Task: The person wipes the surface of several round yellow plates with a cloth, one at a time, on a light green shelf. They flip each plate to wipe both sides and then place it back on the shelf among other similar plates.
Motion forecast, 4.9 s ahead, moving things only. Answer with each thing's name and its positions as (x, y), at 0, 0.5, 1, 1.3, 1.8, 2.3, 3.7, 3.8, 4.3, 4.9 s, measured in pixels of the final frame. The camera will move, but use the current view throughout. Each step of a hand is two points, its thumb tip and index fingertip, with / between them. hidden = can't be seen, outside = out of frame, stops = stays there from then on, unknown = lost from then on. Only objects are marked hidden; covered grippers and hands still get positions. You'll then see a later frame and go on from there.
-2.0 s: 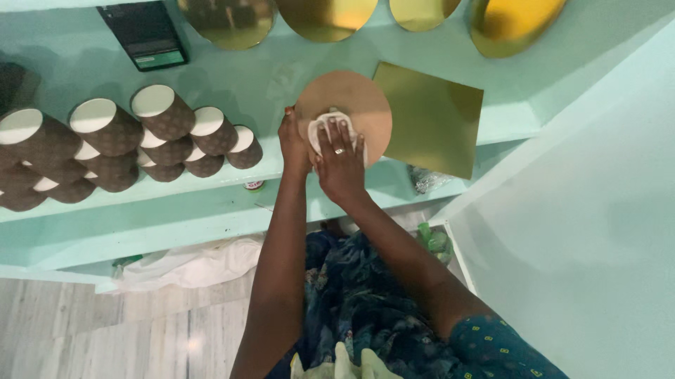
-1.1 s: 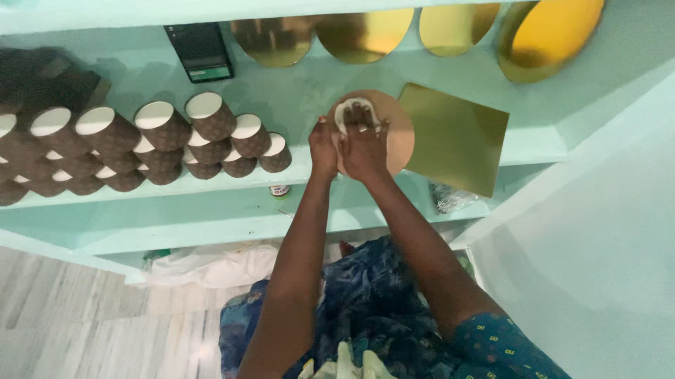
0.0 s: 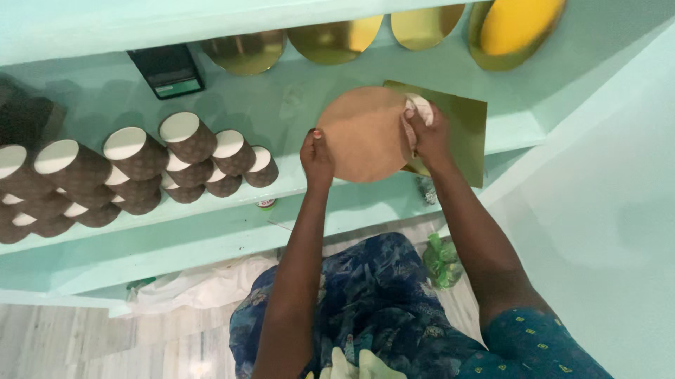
round gold plate with brown back: (365, 135) (357, 145) (353, 141) (356, 145) (357, 142) (355, 144) (358, 145) (358, 145) (356, 143) (362, 144)
white wiping cloth: (419, 112) (403, 167) (338, 147) (389, 131) (381, 127) (338, 110) (390, 128) (377, 117) (356, 176) (380, 156)
left hand: (319, 130)/(327, 140) (326, 146)/(323, 125) (312, 148)/(317, 130) (312, 137)/(324, 136) (308, 134)/(325, 139) (297, 140)/(318, 139) (299, 136)/(327, 144) (298, 134)/(323, 148) (290, 136)/(323, 130) (305, 131)/(327, 141)
right hand: (407, 112)/(407, 102) (411, 178)/(404, 162) (321, 171)/(320, 146) (372, 149)/(375, 127) (365, 145)/(368, 122) (327, 133)/(327, 106) (378, 149)/(378, 128) (361, 138)/(365, 111) (363, 189)/(349, 178) (376, 170)/(377, 153)

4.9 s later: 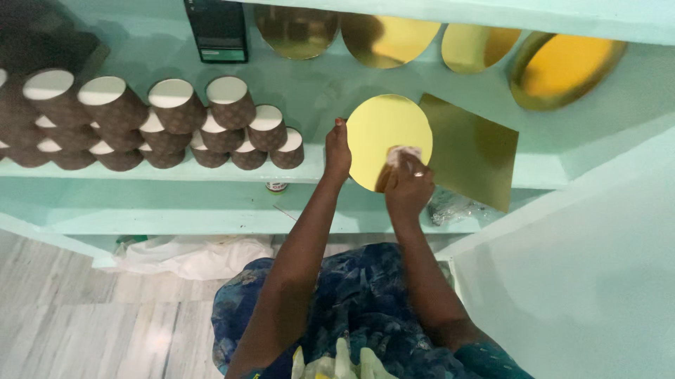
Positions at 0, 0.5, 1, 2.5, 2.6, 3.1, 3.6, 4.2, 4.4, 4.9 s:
white wiping cloth: (404, 158) (423, 157) (411, 156) (373, 148) (362, 150) (367, 150) (404, 137) (403, 146) (365, 137) (428, 150)
right hand: (396, 170)/(402, 154) (416, 167)/(420, 152) (402, 165)/(405, 150) (368, 166)/(369, 149) (359, 168)/(358, 149) (362, 171)/(363, 149) (388, 157)/(399, 136) (387, 162)/(400, 140) (353, 157)/(353, 136) (408, 163)/(424, 144)

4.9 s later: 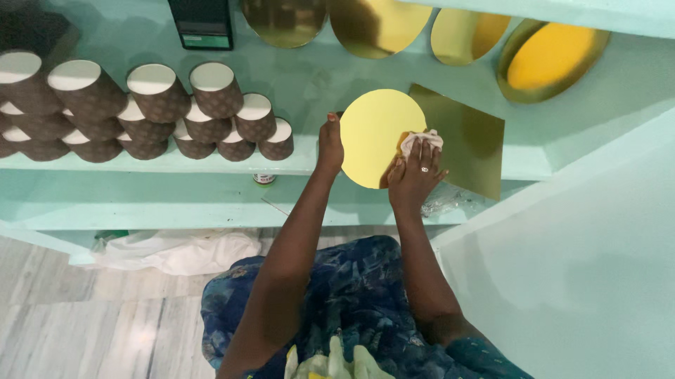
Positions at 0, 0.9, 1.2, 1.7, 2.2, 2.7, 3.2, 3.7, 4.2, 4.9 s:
white wiping cloth: (422, 144) (416, 122) (362, 130) (360, 129) (404, 161) (421, 117) (367, 162) (361, 123) (435, 146) (448, 164)
left hand: (329, 114)/(350, 127) (342, 114)/(353, 121) (326, 113)/(351, 120) (319, 114)/(350, 114) (344, 115)/(353, 116) (342, 116)/(353, 121) (340, 121)/(349, 118) (328, 112)/(346, 116) (330, 111)/(340, 124) (344, 130)/(348, 112)
right hand: (402, 157)/(418, 138) (401, 139)/(409, 117) (346, 151)/(343, 132) (351, 153)/(343, 138) (392, 175)/(397, 154) (408, 130)/(418, 108) (358, 185)/(347, 169) (350, 150)/(342, 126) (424, 136)/(426, 132) (442, 168)/(448, 155)

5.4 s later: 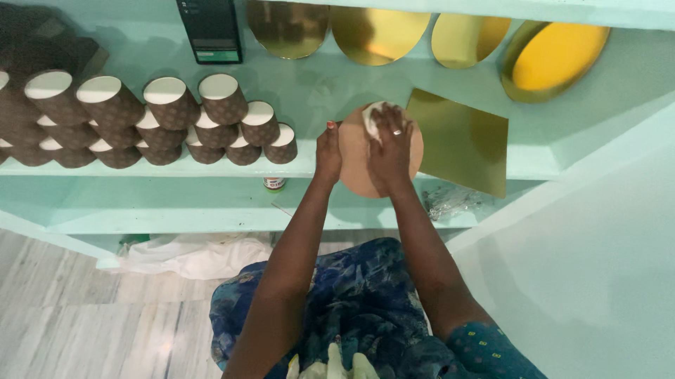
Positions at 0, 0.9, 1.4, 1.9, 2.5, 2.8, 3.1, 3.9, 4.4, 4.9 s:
white wiping cloth: (380, 119) (425, 139) (428, 178) (466, 162) (387, 131) (401, 162) (364, 137) (401, 130) (371, 170) (359, 147)
left hand: (329, 125)/(349, 126) (334, 127)/(349, 131) (329, 126)/(347, 110) (348, 139)/(350, 122) (335, 126)/(349, 126) (339, 127)/(348, 126) (334, 126)/(349, 130) (336, 130)/(346, 132) (336, 134)/(345, 128) (333, 137)/(345, 130)
right hand: (375, 142)/(375, 113) (418, 142)/(430, 128) (434, 187)/(431, 179) (462, 165)/(468, 149) (373, 148)/(376, 128) (376, 173)/(389, 154) (347, 159)/(349, 132) (376, 143)/(392, 119) (361, 189)/(360, 168) (342, 165)/(344, 142)

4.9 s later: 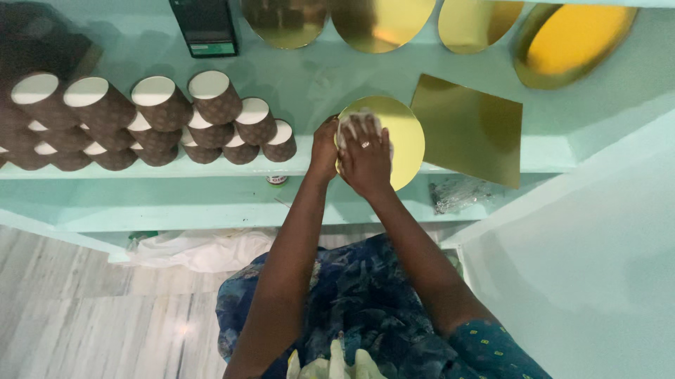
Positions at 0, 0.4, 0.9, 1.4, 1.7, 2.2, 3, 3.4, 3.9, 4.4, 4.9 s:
round gold plate with brown back: (380, 144) (377, 140) (384, 137) (380, 139) (379, 135) stops
white wiping cloth: (361, 132) (351, 133) (423, 139) (373, 103) (414, 139) (406, 127) (412, 143) (378, 143) (353, 145) (389, 134) (418, 121)
left hand: (335, 122)/(347, 113) (315, 110)/(350, 111) (335, 111)/(354, 116) (325, 111)/(347, 116) (330, 110)/(349, 116) (328, 113)/(345, 117) (331, 112)/(346, 114) (329, 113)/(346, 114) (324, 112)/(343, 118) (328, 113)/(347, 117) (329, 114)/(348, 120)
right hand: (344, 151)/(346, 127) (344, 159)/(335, 140) (403, 151)/(416, 130) (358, 124)/(362, 99) (381, 151)/(412, 127) (385, 141)/(395, 120) (405, 150)/(412, 137) (369, 154)/(370, 141) (342, 162)/(340, 145) (378, 148)/(387, 132) (405, 135)/(414, 120)

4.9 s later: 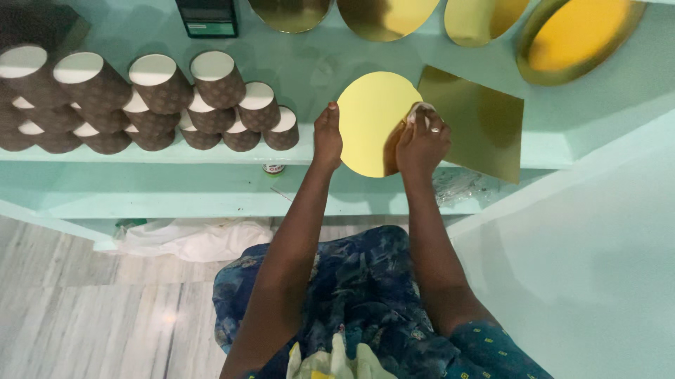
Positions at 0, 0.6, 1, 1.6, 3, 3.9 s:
white wiping cloth: (421, 114) (392, 89) (391, 140) (365, 130) (371, 128) (372, 112)
left hand: (331, 104)/(350, 110) (329, 104)/(350, 110) (325, 100)/(347, 109) (350, 106)/(349, 101) (360, 104)/(357, 101) (326, 99)/(347, 102)
right hand: (407, 127)/(416, 112) (374, 110)/(381, 84) (369, 155)/(381, 132) (437, 97)/(439, 82) (565, 71)/(561, 78) (351, 139)/(366, 108)

